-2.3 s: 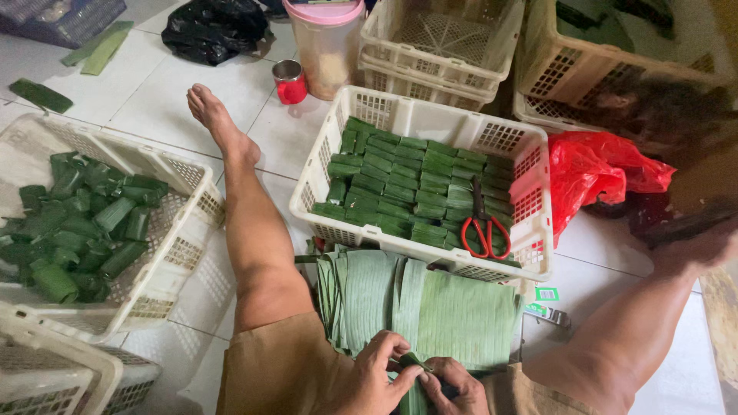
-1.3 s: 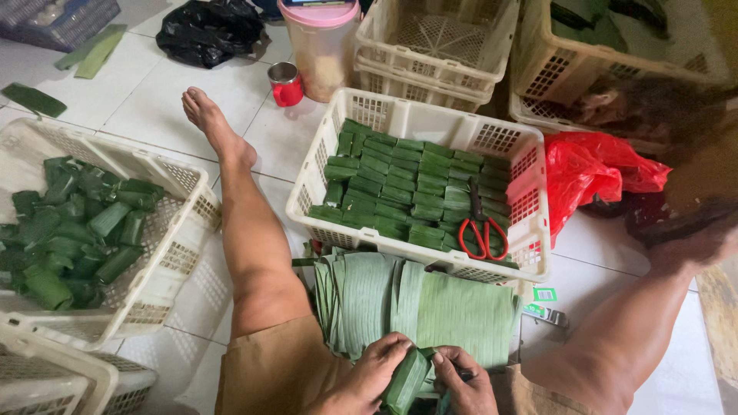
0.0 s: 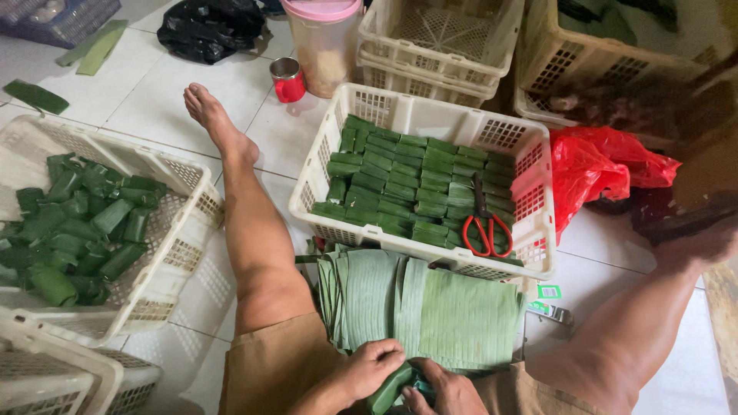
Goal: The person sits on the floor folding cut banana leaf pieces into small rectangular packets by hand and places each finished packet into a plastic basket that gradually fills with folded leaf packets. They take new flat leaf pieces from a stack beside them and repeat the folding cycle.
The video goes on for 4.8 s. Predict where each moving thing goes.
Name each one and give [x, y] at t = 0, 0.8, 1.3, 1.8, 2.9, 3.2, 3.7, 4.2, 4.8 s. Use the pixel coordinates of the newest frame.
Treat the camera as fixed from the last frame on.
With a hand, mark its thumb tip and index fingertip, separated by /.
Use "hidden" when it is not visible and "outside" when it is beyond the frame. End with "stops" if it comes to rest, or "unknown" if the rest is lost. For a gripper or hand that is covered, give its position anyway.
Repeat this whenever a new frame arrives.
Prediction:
small dark stapler: [423, 386] [445, 272] [441, 275] [461, 323] [452, 331] [427, 332] [422, 330] [435, 338] [451, 299]
narrow banana leaf strip: [411, 304] [411, 304] [410, 310] [396, 333] [416, 326] [395, 329] [383, 334] [399, 331] [394, 326]
flat banana leaf piece: hidden hidden [366, 293] [366, 293] [358, 313] [355, 331] [362, 328] [400, 330] [395, 327]
left hand: [404, 355]/[405, 363] [248, 269]/[263, 258] [408, 305]/[390, 295] [393, 315]/[400, 299] [355, 286]/[353, 295] [344, 299]/[380, 306] [358, 306]/[363, 303] [389, 313]/[384, 310] [388, 313]/[383, 322]
right hand: [409, 392]/[413, 360] [443, 264]/[443, 238] [438, 270]/[439, 257] [443, 310]/[445, 295] [427, 324]/[425, 319] [404, 327]/[402, 317] [401, 322]/[406, 311] [417, 334]/[425, 315] [435, 294]/[431, 278]

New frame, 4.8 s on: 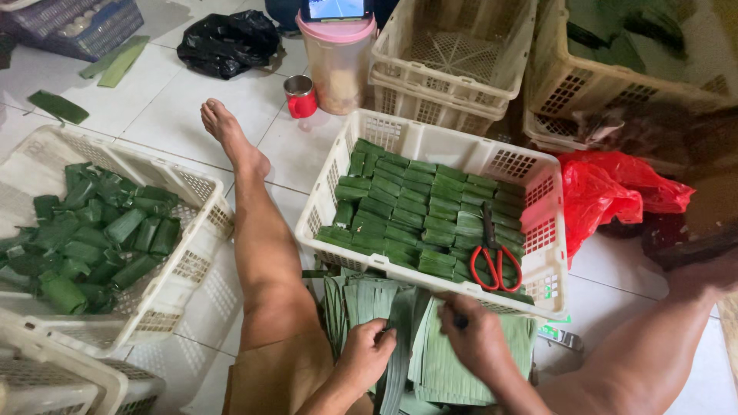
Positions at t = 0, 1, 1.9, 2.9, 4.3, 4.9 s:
small dark stapler: [458, 319] [461, 260] [465, 397] [459, 397] [488, 362] [458, 368]
narrow banana leaf strip: [400, 346] [395, 337] [432, 349] [429, 364] [452, 354] hidden
flat banana leaf piece: [400, 346] [396, 337] [430, 347] [428, 364] [450, 354] hidden
small banana leaf roll: [437, 263] [431, 257] [434, 356] [430, 366] [457, 355] hidden
wide banana leaf wrapper: [467, 360] [467, 360] [467, 360] [467, 360] [445, 362] [436, 371]
left hand: [393, 331]/[388, 340] [395, 324]/[393, 328] [422, 334]/[426, 331] [405, 349]/[416, 348] [399, 328]/[408, 328] [429, 371]/[430, 338]
right hand: [442, 313]/[438, 297] [444, 275]/[443, 249] [447, 378]/[449, 367] [433, 383]/[439, 358] [463, 356]/[463, 339] [435, 369]/[431, 359]

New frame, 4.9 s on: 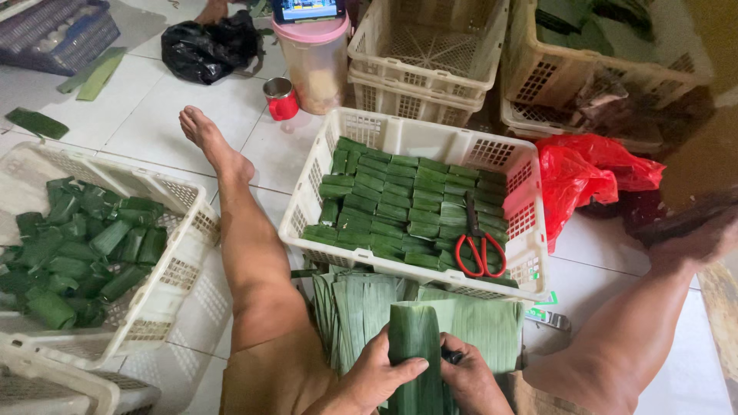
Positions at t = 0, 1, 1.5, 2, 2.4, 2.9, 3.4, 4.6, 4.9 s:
small dark stapler: [451, 356] [446, 363] [455, 350] [456, 353] [450, 365] [463, 372] [463, 360] [429, 388] [441, 366]
wide banana leaf wrapper: [415, 355] [415, 349] [420, 362] [417, 380] [416, 386] [422, 389] [420, 386] [389, 408] [389, 399]
left hand: [421, 361]/[421, 328] [415, 349]/[416, 322] [423, 353]/[424, 333] [414, 347]/[417, 342] [413, 348]/[419, 343] [422, 349]/[426, 351] [422, 340]/[428, 348] [416, 368]/[413, 369] [414, 357]/[413, 369]
right hand: [428, 359]/[425, 349] [422, 361]/[432, 333] [434, 342]/[427, 336] [433, 345]/[434, 348] [428, 359]/[431, 349] [439, 365]/[440, 356] [438, 351]/[439, 352] [415, 400]/[427, 378] [432, 381]/[427, 346]

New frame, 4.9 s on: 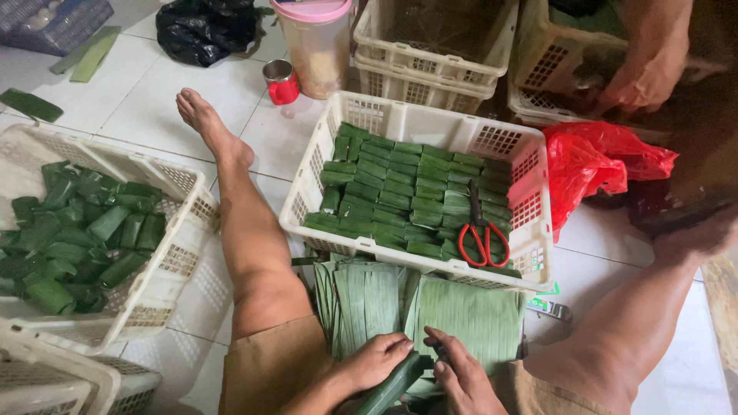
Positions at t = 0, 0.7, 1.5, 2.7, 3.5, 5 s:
small dark stapler: [442, 354] [455, 380] [457, 379] [463, 374] [426, 385] [398, 335]
wide banana leaf wrapper: [390, 386] [417, 342] [422, 396] [413, 383] [395, 394] [15, 203]
left hand: [414, 345]/[413, 357] [424, 343]/[416, 306] [416, 369]/[422, 366] [413, 348]/[421, 357] [411, 358]/[410, 359] [355, 296]/[343, 284]
right hand: [432, 369]/[428, 334] [432, 376]/[436, 359] [441, 373]/[438, 365] [444, 359]/[438, 360] [409, 401]/[418, 356] [389, 333]/[387, 320]

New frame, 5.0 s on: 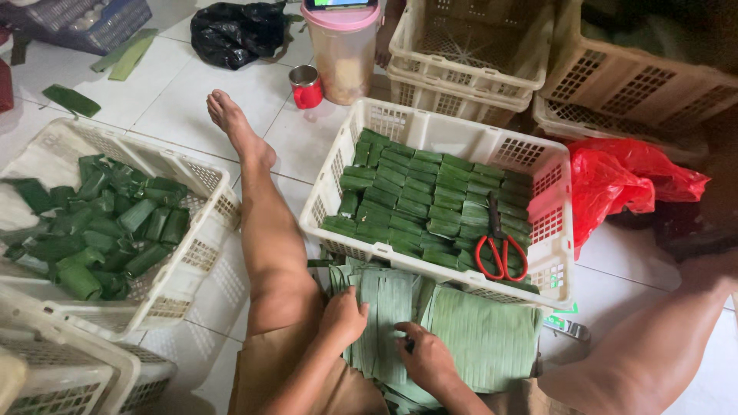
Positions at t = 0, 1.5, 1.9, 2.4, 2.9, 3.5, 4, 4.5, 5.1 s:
small dark stapler: [408, 344] [443, 337] [431, 342] [464, 262] hidden hidden hidden hidden [466, 363]
flat banana leaf piece: [381, 317] [374, 315] [395, 323] [399, 314] [399, 313] [415, 306] [433, 322] [435, 324] [434, 340]
small banana leaf roll: [442, 228] [442, 228] [442, 228] [442, 228] [441, 236] [416, 289] [432, 332] [432, 338] [434, 343]
left hand: [366, 301]/[355, 288] [355, 302]/[363, 307] [376, 314]/[381, 307] [391, 312]/[378, 324] [389, 315]/[385, 325] [402, 284]/[420, 292] [427, 316]/[437, 315] [424, 322]/[433, 323] [427, 335]/[436, 331]
right hand: [400, 341]/[398, 327] [425, 329]/[441, 299] [413, 339]/[424, 315] [456, 253]/[454, 246] [444, 239]/[441, 230] [439, 303]/[440, 283] [452, 356]/[452, 339] [439, 357]/[450, 335] [444, 355]/[450, 338]

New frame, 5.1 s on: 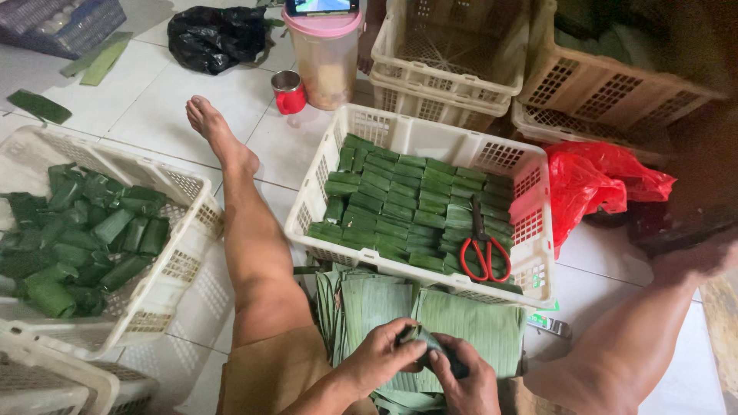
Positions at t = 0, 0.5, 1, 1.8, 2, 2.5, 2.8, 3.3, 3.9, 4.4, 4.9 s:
small dark stapler: [454, 364] [449, 374] [481, 364] [464, 353] [456, 357] [455, 366] [433, 363] [451, 368] [453, 350] [444, 367] [459, 375]
flat banana leaf piece: [422, 344] [418, 370] [449, 355] [427, 340] hidden hidden hidden hidden hidden hidden hidden
small banana leaf roll: [422, 346] [418, 370] [450, 355] [427, 340] hidden hidden hidden hidden hidden hidden hidden
wide banana leaf wrapper: [473, 330] [473, 330] [468, 328] [428, 338] [425, 345] [407, 348] [412, 344] [419, 352] [416, 370] [412, 381] [419, 384]
left hand: [416, 339]/[424, 334] [412, 333]/[409, 347] [419, 320]/[411, 323] [396, 319]/[413, 311] [423, 345]/[427, 323] [415, 345]/[419, 334] [423, 348]/[416, 310] [418, 348]/[416, 328] [416, 335]/[419, 342] [413, 351]/[417, 342] [416, 346]/[419, 348]
right hand: [432, 358]/[438, 340] [426, 384]/[430, 359] [457, 362]/[457, 349] [441, 349]/[444, 336] [429, 356]/[430, 337] [435, 355]/[432, 338] [407, 366]/[422, 330] [431, 359]/[434, 340] [430, 343]/[428, 348] [423, 364]/[429, 348] [433, 368]/[435, 360]

